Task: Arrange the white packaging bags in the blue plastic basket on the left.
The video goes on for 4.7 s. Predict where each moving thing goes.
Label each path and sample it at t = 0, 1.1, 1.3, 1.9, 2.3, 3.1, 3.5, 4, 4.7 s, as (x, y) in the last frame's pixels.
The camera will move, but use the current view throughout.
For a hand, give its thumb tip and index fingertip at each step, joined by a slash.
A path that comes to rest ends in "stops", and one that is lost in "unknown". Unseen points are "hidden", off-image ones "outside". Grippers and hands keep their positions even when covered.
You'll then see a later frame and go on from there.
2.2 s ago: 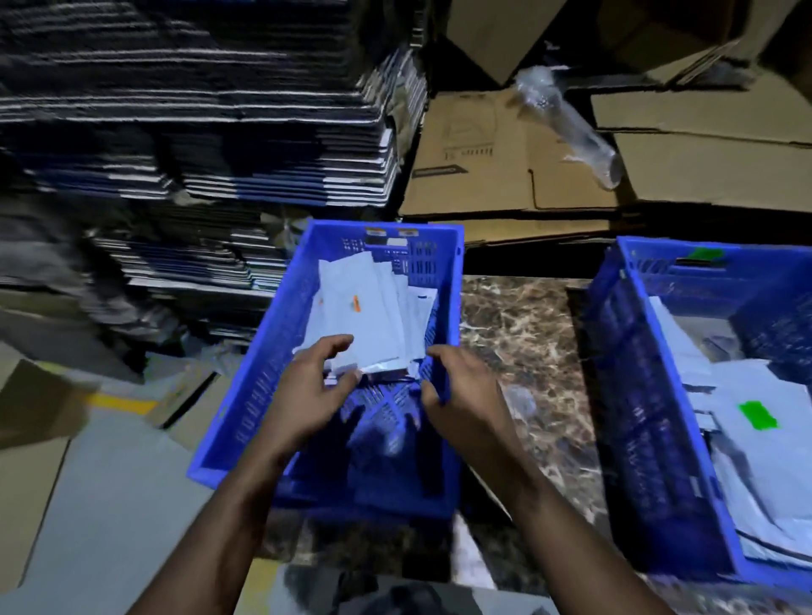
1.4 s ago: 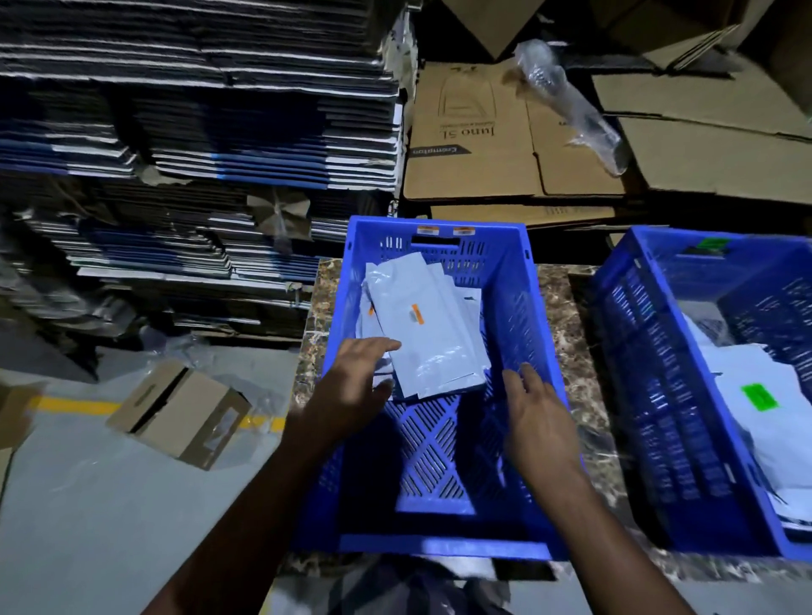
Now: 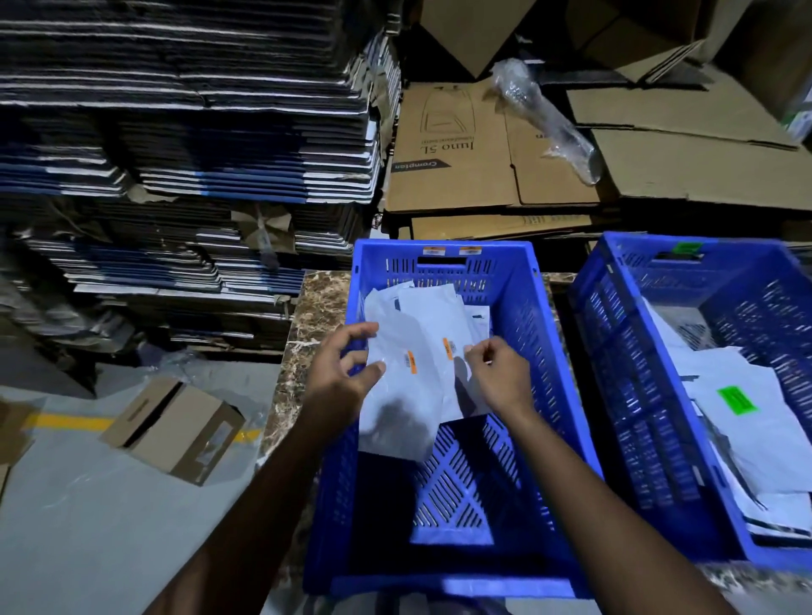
white bag with orange label: (403, 384) (439, 419) (432, 426) (421, 428) (429, 374) (415, 423) (442, 354) (446, 347) (446, 339)
left hand: (384, 365)/(377, 327) (406, 371)/(389, 326) (388, 350)/(376, 331) (392, 335)/(399, 333) (413, 364)/(401, 301) (367, 352)/(377, 317) (345, 358)/(369, 321) (348, 356)/(370, 323) (379, 355)/(368, 314)
right hand: (469, 342)/(475, 363) (475, 402)/(476, 362) (462, 414)/(462, 386) (441, 420)/(446, 328) (448, 413)/(449, 339) (428, 450)/(430, 381) (455, 369)/(470, 329) (461, 359)/(475, 327) (469, 359)/(480, 317)

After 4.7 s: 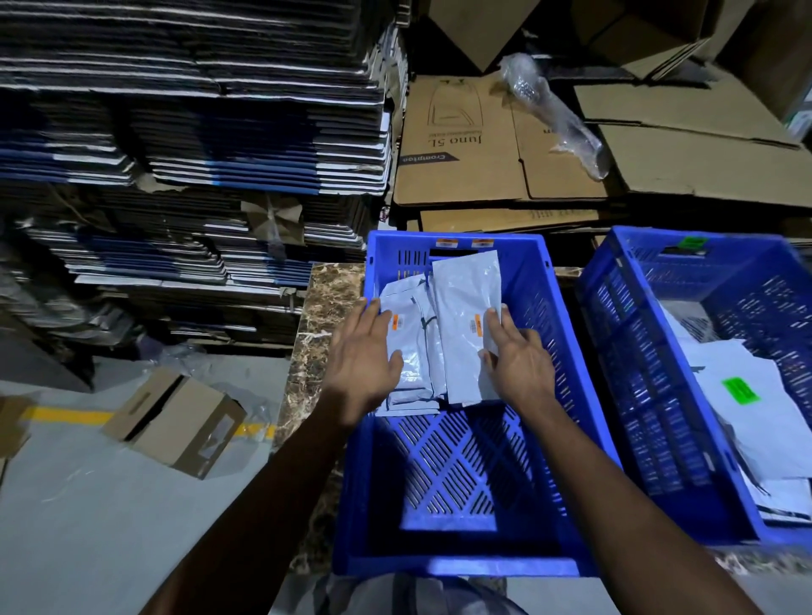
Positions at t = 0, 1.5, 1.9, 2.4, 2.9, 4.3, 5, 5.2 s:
white bag with orange label: (472, 327) (403, 469) (398, 470) (396, 480) (396, 480) hidden hidden hidden
white bag with orange label: (467, 338) (467, 338) (467, 338) (468, 339) (438, 421) (408, 469) stops
right hand: (483, 349)/(494, 308) (445, 481)/(431, 461) (443, 514)/(417, 478) (465, 373)/(491, 351) (460, 447)/(466, 398) (419, 535)/(386, 447) (410, 516)/(387, 412) (391, 514)/(380, 423)

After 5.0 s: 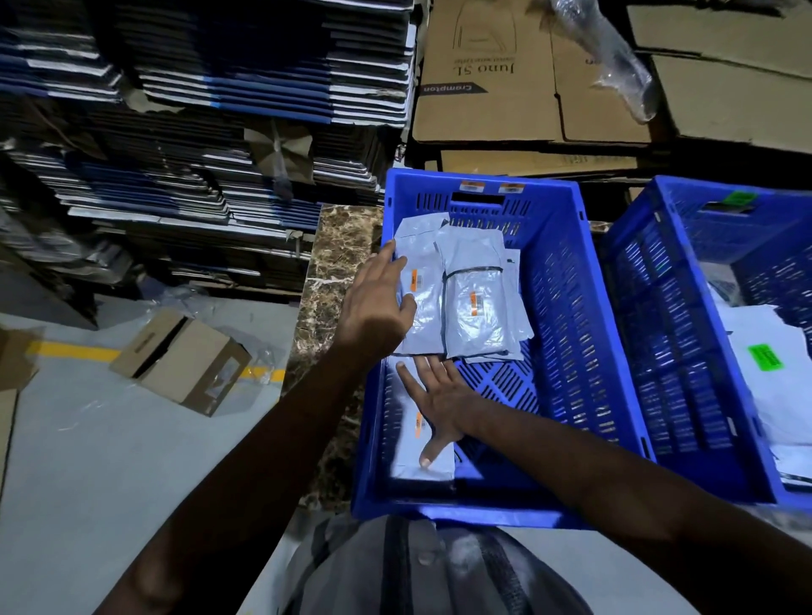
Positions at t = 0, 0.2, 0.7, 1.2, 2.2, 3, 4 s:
white bag with black stripe and orange label: (475, 297) (475, 297) (475, 297) (475, 297) (470, 312) (423, 414) (420, 416)
left hand: (410, 293)/(401, 251) (410, 293)/(401, 251) (415, 296)/(400, 248) (425, 309)/(408, 246) (407, 293)/(394, 241) (406, 296)/(396, 244) (409, 301)/(397, 248)
right hand: (422, 463)/(400, 363) (403, 461)/(393, 374) (417, 475)/(396, 396) (419, 472)/(389, 385) (479, 311)/(483, 302) (432, 410)/(450, 416) (395, 431)/(400, 377)

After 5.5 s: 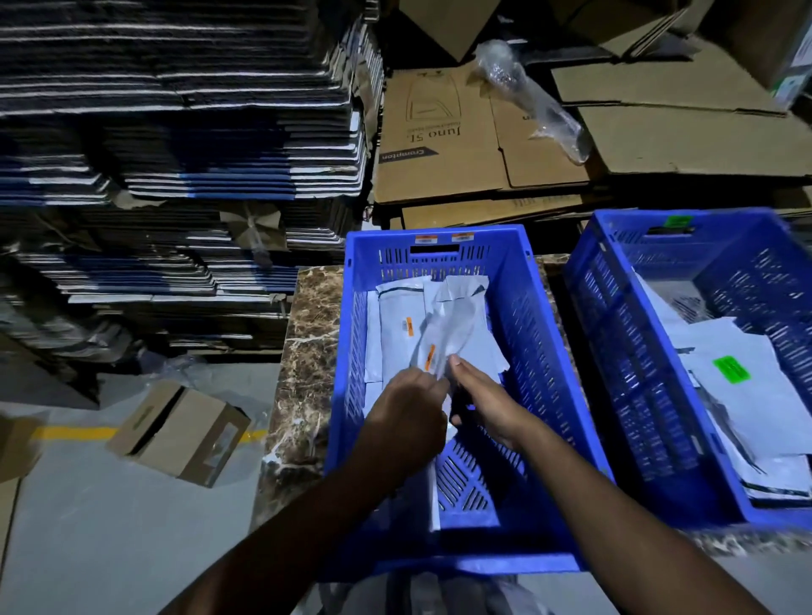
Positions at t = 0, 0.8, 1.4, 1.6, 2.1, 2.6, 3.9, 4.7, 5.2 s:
white bag with orange label: (439, 349) (429, 424) (409, 468) (409, 462) (410, 455) (403, 459) (405, 456) (405, 466) (405, 466)
white bag with orange label: (478, 332) (478, 332) (478, 332) (478, 332) (478, 332) (478, 332) (478, 332) (469, 332) (455, 341)
left hand: (436, 413)/(446, 392) (413, 354)/(396, 342) (408, 467)/(401, 419) (401, 448)/(400, 410) (409, 460)/(406, 449) (417, 460)/(411, 419) (406, 457)/(409, 411) (469, 356)/(432, 343) (444, 372)/(447, 368)
right hand: (447, 355)/(438, 381) (438, 437)/(429, 425) (437, 488)/(467, 490) (452, 445)/(484, 451) (453, 436)/(483, 448) (451, 452)/(466, 448) (464, 438)/(470, 432) (492, 389)/(497, 404) (482, 356)/(501, 328)

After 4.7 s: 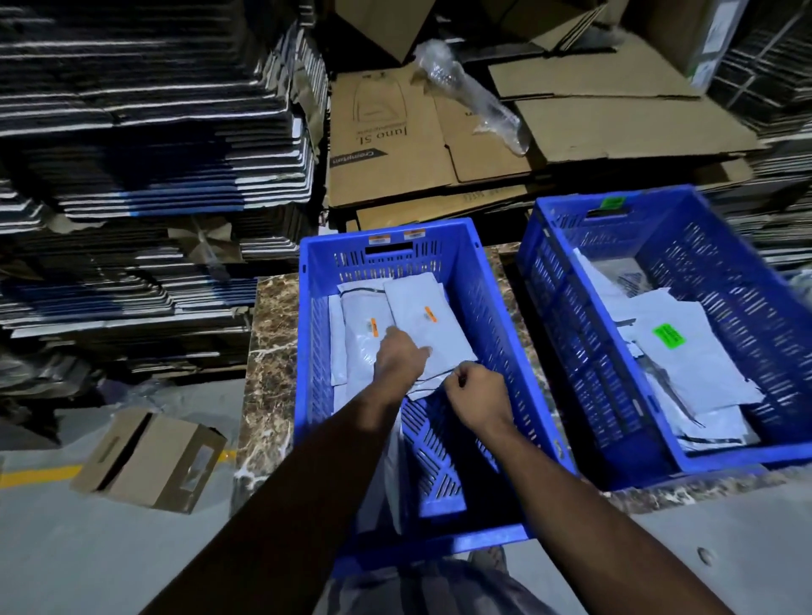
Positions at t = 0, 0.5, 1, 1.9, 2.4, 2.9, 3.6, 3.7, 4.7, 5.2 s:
white bag with orange label: (430, 325) (419, 333) (454, 433) (435, 449) (437, 454) (441, 451) (439, 452) (439, 453) hidden hidden
white bag with orange label: hidden hidden (415, 336) (415, 336) (415, 336) (415, 336) (415, 336) (415, 336) (437, 453) (441, 454)
left hand: (431, 347)/(395, 339) (406, 365)/(409, 361) (371, 392)/(367, 349) (339, 371)/(341, 348) (348, 378)/(344, 357) (365, 384)/(345, 348) (364, 388)/(345, 364) (368, 390)/(347, 362) (370, 384)/(349, 353) (373, 384)/(349, 353)
right hand: (454, 376)/(460, 391) (439, 345)/(455, 316) (470, 440)/(453, 418) (449, 508)/(423, 417) (434, 490)/(414, 398) (433, 478)/(424, 409) (407, 446)/(418, 400) (407, 440)/(419, 403) (458, 451)/(471, 440) (414, 448)/(418, 402)

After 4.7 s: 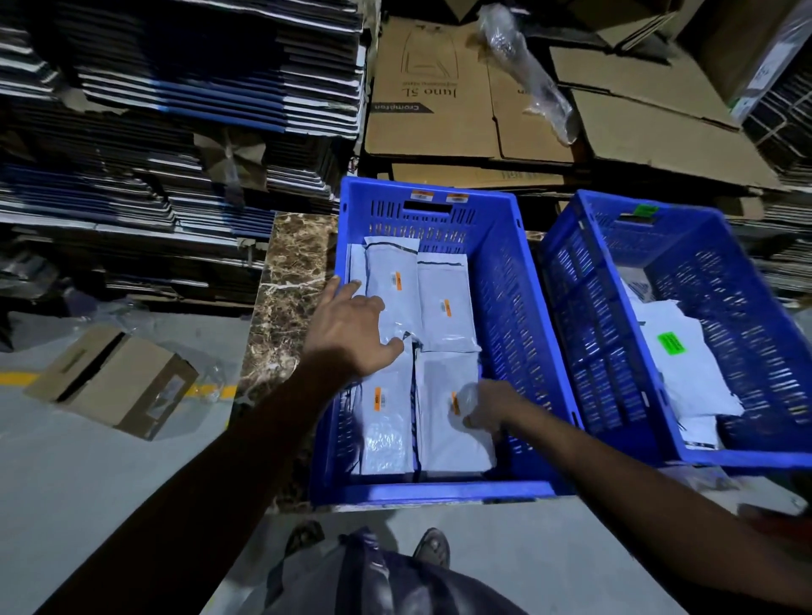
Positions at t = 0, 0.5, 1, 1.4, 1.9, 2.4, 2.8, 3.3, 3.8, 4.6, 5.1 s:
white bag with black stripe and orange label: (447, 304) (447, 304) (447, 304) (441, 298) (457, 404) (455, 412) stops
white bag with black stripe and orange label: (395, 287) (395, 287) (395, 287) (395, 287) (395, 287) (395, 287) (395, 287) (394, 285) (442, 285) (438, 298) (433, 296)
left hand: (403, 335)/(380, 302) (405, 335)/(380, 301) (398, 336)/(375, 309) (402, 330)/(378, 302) (401, 333)/(379, 304) (401, 334)/(378, 303) (395, 333)/(379, 304) (373, 322)/(378, 301) (373, 327)/(377, 309) (375, 329)/(376, 317) (374, 333)/(368, 318)
right hand: (468, 415)/(479, 408) (420, 406)/(430, 365) (430, 350)/(442, 341) (460, 308)/(483, 292) (481, 422)/(497, 380) (433, 400)/(450, 376) (417, 414)/(435, 368) (387, 299)/(420, 301) (456, 297)/(462, 299) (417, 302)/(430, 280) (410, 282)/(420, 262)

